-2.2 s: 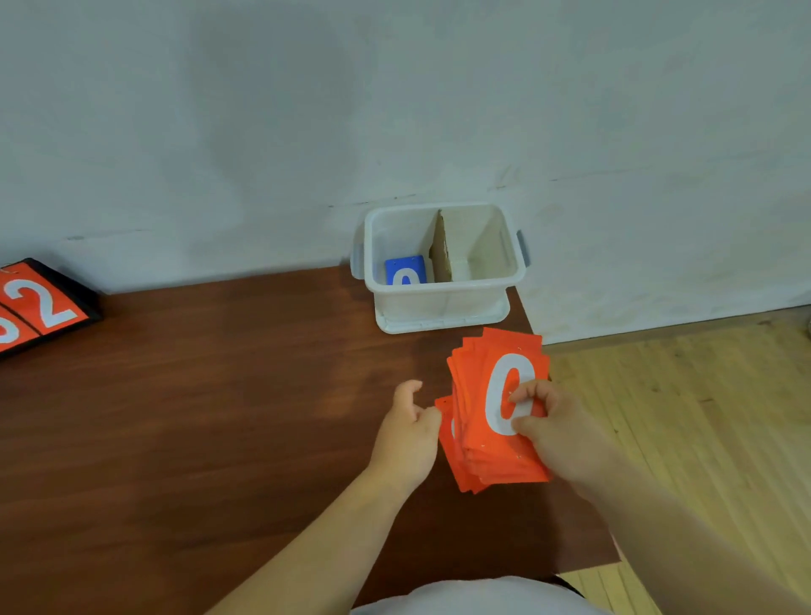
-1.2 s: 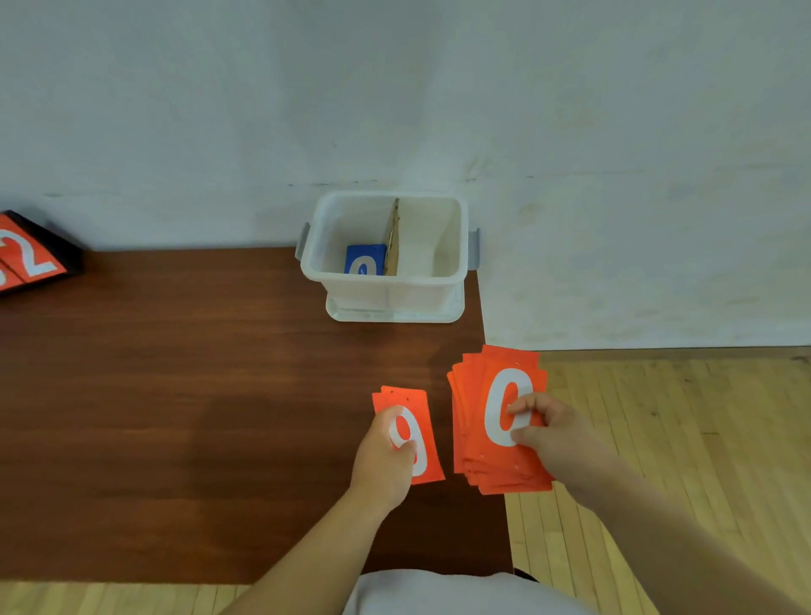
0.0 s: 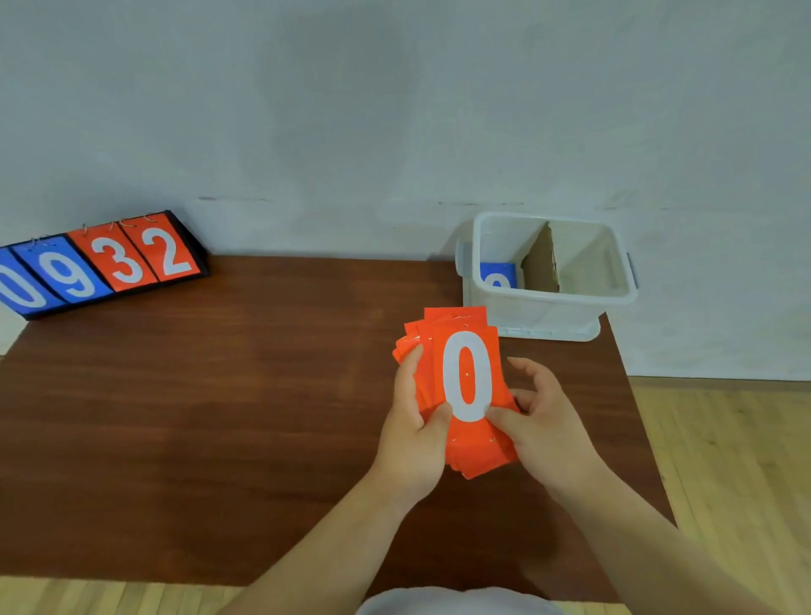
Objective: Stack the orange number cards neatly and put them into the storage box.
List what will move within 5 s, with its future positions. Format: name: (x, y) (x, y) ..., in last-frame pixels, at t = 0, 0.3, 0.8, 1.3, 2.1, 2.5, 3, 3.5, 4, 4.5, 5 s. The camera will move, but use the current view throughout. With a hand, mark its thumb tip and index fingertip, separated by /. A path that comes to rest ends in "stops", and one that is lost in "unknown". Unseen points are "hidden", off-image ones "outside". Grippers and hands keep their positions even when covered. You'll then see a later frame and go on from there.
stack of orange number cards with 0 on top: (464, 391) (446, 389) (384, 373) (348, 312) (360, 318) (365, 321) (363, 317) (362, 317) (368, 317) (362, 311) (362, 310)
left hand: (455, 396)/(427, 345) (434, 401)/(401, 344) (361, 345)/(366, 300) (325, 299)/(335, 278) (338, 315)/(345, 301) (336, 321)/(344, 309) (341, 321)/(345, 286) (347, 319)/(353, 294) (353, 319)/(356, 304) (352, 302)/(356, 284) (350, 293)/(354, 276)
right hand: (478, 401)/(506, 357) (465, 397)/(475, 346) (409, 361)/(380, 322) (370, 304)/(364, 275) (377, 312)/(373, 298) (388, 323)/(388, 299) (382, 321)/(387, 294) (379, 322)/(383, 301) (382, 320)/(385, 307) (379, 308)/(383, 292) (383, 301)/(388, 280)

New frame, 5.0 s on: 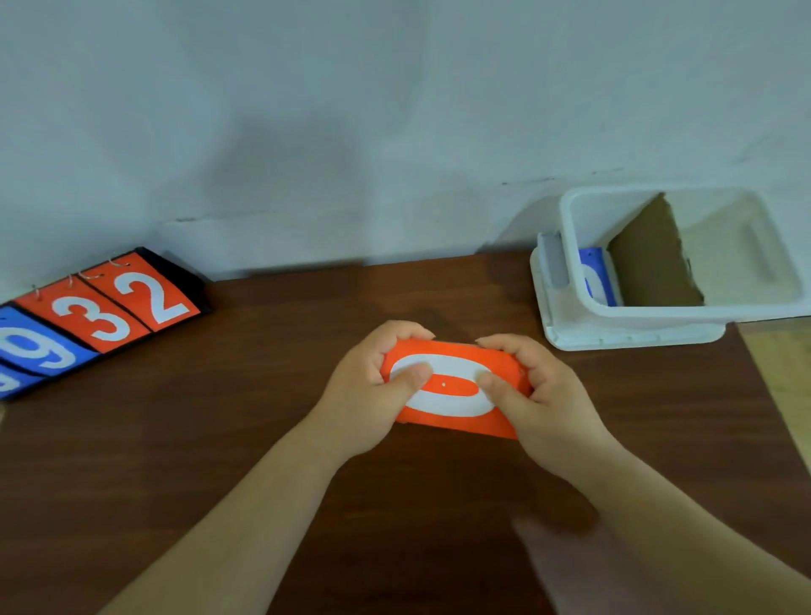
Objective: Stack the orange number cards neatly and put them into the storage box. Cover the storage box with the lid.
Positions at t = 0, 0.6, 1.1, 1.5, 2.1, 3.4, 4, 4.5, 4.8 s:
stack of orange number cards with 0 on top: (452, 388) (611, 394) (732, 264) (683, 253) (638, 279) (664, 453) (664, 460) stops
white plastic storage box with divider: (668, 262) (668, 262) (668, 262) (668, 262) (638, 266) (649, 451) (640, 457) stops
white plastic lid with grey handle: (627, 327) (627, 327) (627, 327) (627, 327) (627, 327) (627, 327) (627, 327) (598, 312) (592, 311)
left hand: (429, 362)/(431, 336) (684, 370)/(712, 369) (665, 275)/(661, 233) (595, 291)/(585, 256) (583, 293)/(574, 259) (594, 478)/(571, 407) (594, 388)/(553, 344) (582, 301)/(539, 278) (579, 290)/(521, 263)
right hand: (480, 371)/(481, 338) (763, 415)/(771, 420) outside (778, 246)/(754, 232) (691, 276)/(697, 275) outside/(809, 368) (785, 369)/(772, 337) (700, 296)/(702, 278) (682, 282)/(699, 265)

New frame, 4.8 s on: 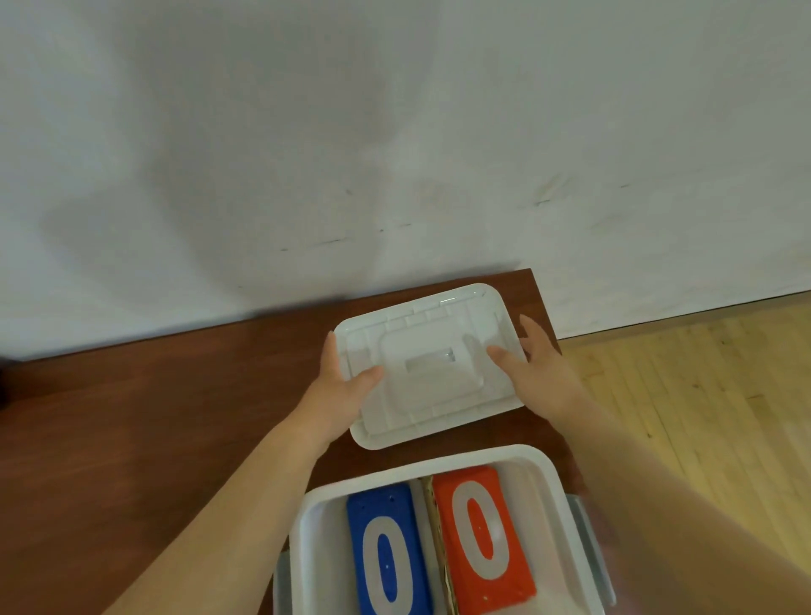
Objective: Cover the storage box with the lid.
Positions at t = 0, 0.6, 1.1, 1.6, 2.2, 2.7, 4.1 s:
white plastic lid with grey handle: (431, 364) (428, 441) outside outside outside outside outside
left hand: (380, 361)/(332, 329) (271, 437)/(268, 370) outside/(305, 592) outside/(358, 613) outside/(513, 561) outside/(519, 561) outside/(264, 560)
right hand: (489, 341)/(522, 313) (582, 378)/(554, 319) outside/(570, 573) outside/(586, 551) outside/(604, 550) outside/(600, 532) outside/(351, 516)

